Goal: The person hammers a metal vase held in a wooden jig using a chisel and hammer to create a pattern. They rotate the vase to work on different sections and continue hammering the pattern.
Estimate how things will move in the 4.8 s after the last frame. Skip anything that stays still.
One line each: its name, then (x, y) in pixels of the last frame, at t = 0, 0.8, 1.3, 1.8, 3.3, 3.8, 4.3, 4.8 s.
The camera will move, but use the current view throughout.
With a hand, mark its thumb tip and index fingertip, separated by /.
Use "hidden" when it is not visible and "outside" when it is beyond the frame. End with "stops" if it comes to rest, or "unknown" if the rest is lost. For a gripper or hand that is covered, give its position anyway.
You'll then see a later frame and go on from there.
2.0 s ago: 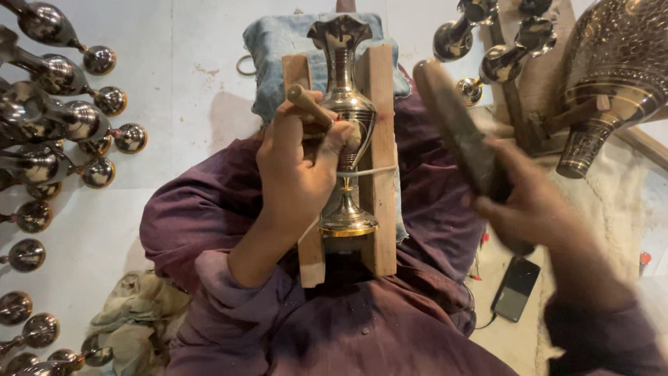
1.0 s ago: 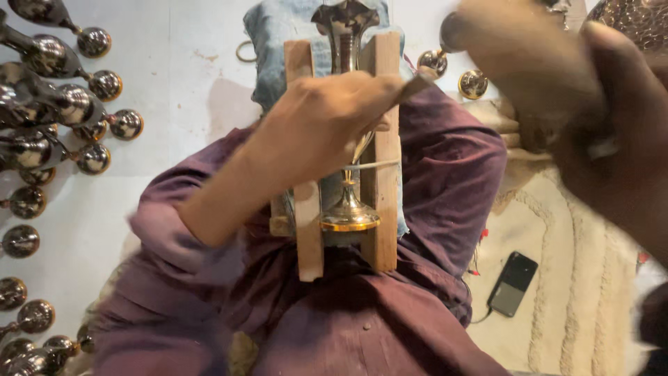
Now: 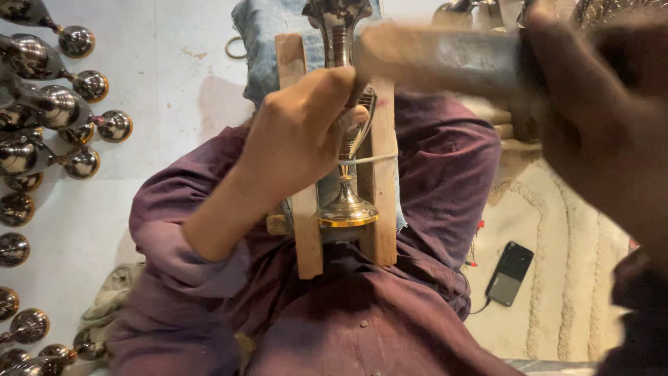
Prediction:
small metal chisel: (355, 90) (313, 109) (336, 100) (419, 107) (322, 110) (307, 110) (292, 109) (316, 97)
flat wooden mallet stick: (470, 63) (416, 34) (438, 23) (597, 96) (445, 63) (340, 97) (302, 45) (389, 40)
left hand: (366, 108)/(358, 79) (339, 118)/(324, 117) (356, 118)/(339, 98) (377, 117)/(394, 105) (350, 118)/(333, 105) (328, 132)/(313, 120) (327, 108)/(309, 112) (338, 95)/(319, 98)
right hand: (533, 98)/(535, 48) (538, 66)/(539, 21) (545, 51)/(546, 7) (511, 122)/(549, 109) (534, 80)/(558, 56) (483, 123)/(501, 115) (499, 65)/(518, 52) (509, 65)/(527, 55)

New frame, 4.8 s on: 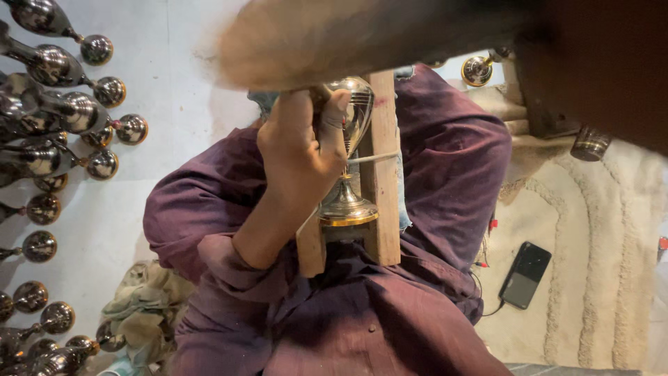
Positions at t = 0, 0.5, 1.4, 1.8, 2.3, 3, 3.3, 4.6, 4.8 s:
small metal chisel: (322, 96) (397, 66) (409, 67) (429, 84) (403, 68) (320, 104) (312, 116) (377, 85) (338, 83)
flat wooden mallet stick: (397, 37) (587, 51) (537, 66) (539, 86) (610, 48) (357, 48) (331, 58) (523, 26) (478, 12)
left hand: (343, 94)/(324, 97) (383, 102)/(379, 75) (388, 97)/(387, 73) (374, 105)/(394, 88) (371, 96)/(380, 76) (341, 107)/(327, 105) (341, 119)/(327, 121) (364, 107)/(372, 78) (348, 104)/(342, 89)
right hand: (522, 57)/(542, 46) (539, 90)/(557, 85) (507, 119)/(546, 98) (505, 121)/(545, 105) (532, 82)/(570, 60) (498, 41)/(516, 36) (489, 47)/(509, 37) (549, 76)/(571, 47) (543, 67)/(560, 41)

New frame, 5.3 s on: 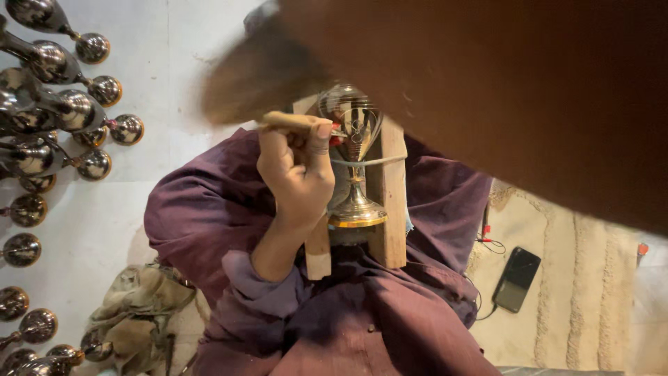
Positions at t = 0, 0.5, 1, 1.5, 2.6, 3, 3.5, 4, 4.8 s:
small metal chisel: (301, 124) (292, 127) hidden hidden (431, 117) (317, 109) (302, 120) (290, 129) (378, 101)
flat wooden mallet stick: (266, 73) (255, 92) (324, 94) (408, 63) (530, 120) (525, 81) (324, 159) (343, 183) (546, 84)
left hand: (325, 125)/(313, 128) (325, 128)/(307, 130) (339, 138)/(328, 139) (348, 121)/(341, 110) (379, 123)/(394, 117) (343, 114)/(333, 106) (316, 146)/(312, 140) (318, 137)/(303, 121) (362, 124)/(367, 100)
right hand: (511, 71)/(520, 50) (500, 67)/(505, 49) (492, 79)/(495, 65) (523, 71)/(522, 62) (471, 152)/(500, 142) (497, 121)/(535, 105) (437, 170)/(448, 136) (439, 171)/(448, 135) (519, 104)/(542, 83)

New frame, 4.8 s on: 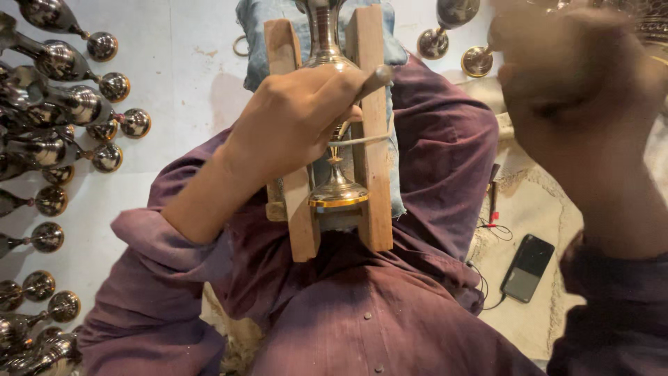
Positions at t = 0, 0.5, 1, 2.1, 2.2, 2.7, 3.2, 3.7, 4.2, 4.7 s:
small metal chisel: (371, 84) (333, 87) hidden (349, 84) (357, 82) (397, 80) (406, 85) (344, 81) (299, 109) (348, 82)
flat wooden mallet stick: (553, 57) (501, 75) (312, 101) (455, 72) (490, 59) (467, 111) (528, 80) (498, 48) (409, 48) (494, 52)
left hand: (356, 108)/(358, 82) (352, 107)/(342, 87) (318, 124)/(314, 119) (355, 109)/(345, 80) (356, 109)/(350, 82) (358, 96)/(370, 77) (363, 104)/(378, 82) (351, 105)/(340, 74) (324, 115)/(316, 111) (348, 105)/(338, 85)
right hand: (525, 80)/(548, 56) (504, 88)/(531, 61) (494, 94)/(503, 68) (519, 99)/(541, 67) (514, 92)/(533, 63) (445, 151)/(477, 128) (469, 121)/(504, 95) (519, 79)/(520, 44) (512, 67)/(506, 48) (505, 80)/(520, 64)

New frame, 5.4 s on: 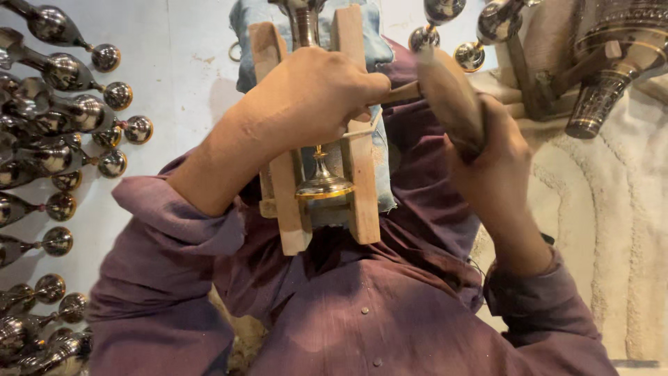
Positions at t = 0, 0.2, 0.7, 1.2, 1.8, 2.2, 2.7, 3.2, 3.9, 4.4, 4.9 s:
small metal chisel: (391, 95) (300, 70) (275, 115) (282, 93) (419, 99) (381, 81) (311, 120) (334, 105) (371, 81) (410, 76) (351, 66)
flat wooden mallet stick: (453, 102) (456, 142) (349, 170) (428, 170) (587, 72) (544, 62) (400, 67) (258, 149) (527, 30) (524, 67) (462, 3)
left hand: (356, 100)/(367, 85) (325, 83)/(318, 72) (299, 115)/(290, 114) (320, 102)/(307, 96) (364, 113)/(386, 99) (368, 111)/(373, 72) (335, 118)/(321, 113) (324, 122)/(318, 126) (367, 108)/(359, 80) (374, 103)/(391, 78) (363, 93)/(353, 55)
right hand: (448, 140)/(482, 105) (417, 187)/(429, 138) (357, 232)/(344, 174) (414, 190)/(412, 157) (510, 140)/(551, 83) (545, 103)/(533, 70) (462, 106)/(450, 72) (430, 98)/(424, 64) (523, 70)/outside (529, 106)/(550, 43) (542, 28)/outside

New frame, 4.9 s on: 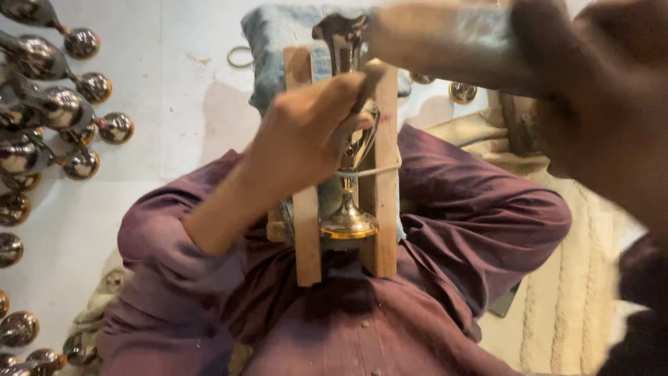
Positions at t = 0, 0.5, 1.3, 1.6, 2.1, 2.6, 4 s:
small metal chisel: (364, 91) (302, 133) (309, 129) (340, 100) (408, 92) (432, 117) (435, 135)
flat wooden mallet stick: (475, 47) (317, 77) (314, 88) (404, 34) (496, 151) (598, 126) (492, 153)
left hand: (372, 117)/(369, 81) (339, 135)/(324, 135) (331, 131)/(318, 124) (358, 118)/(339, 108) (381, 127)/(388, 99) (371, 126)/(398, 119) (366, 134)/(393, 128)
right hand: (544, 80)/(518, 27) (432, 106)/(416, 65) (430, 113)/(433, 69) (491, 111)/(509, 66) (473, 200)/(494, 127) (514, 171)/(571, 131) (489, 180)/(532, 139)

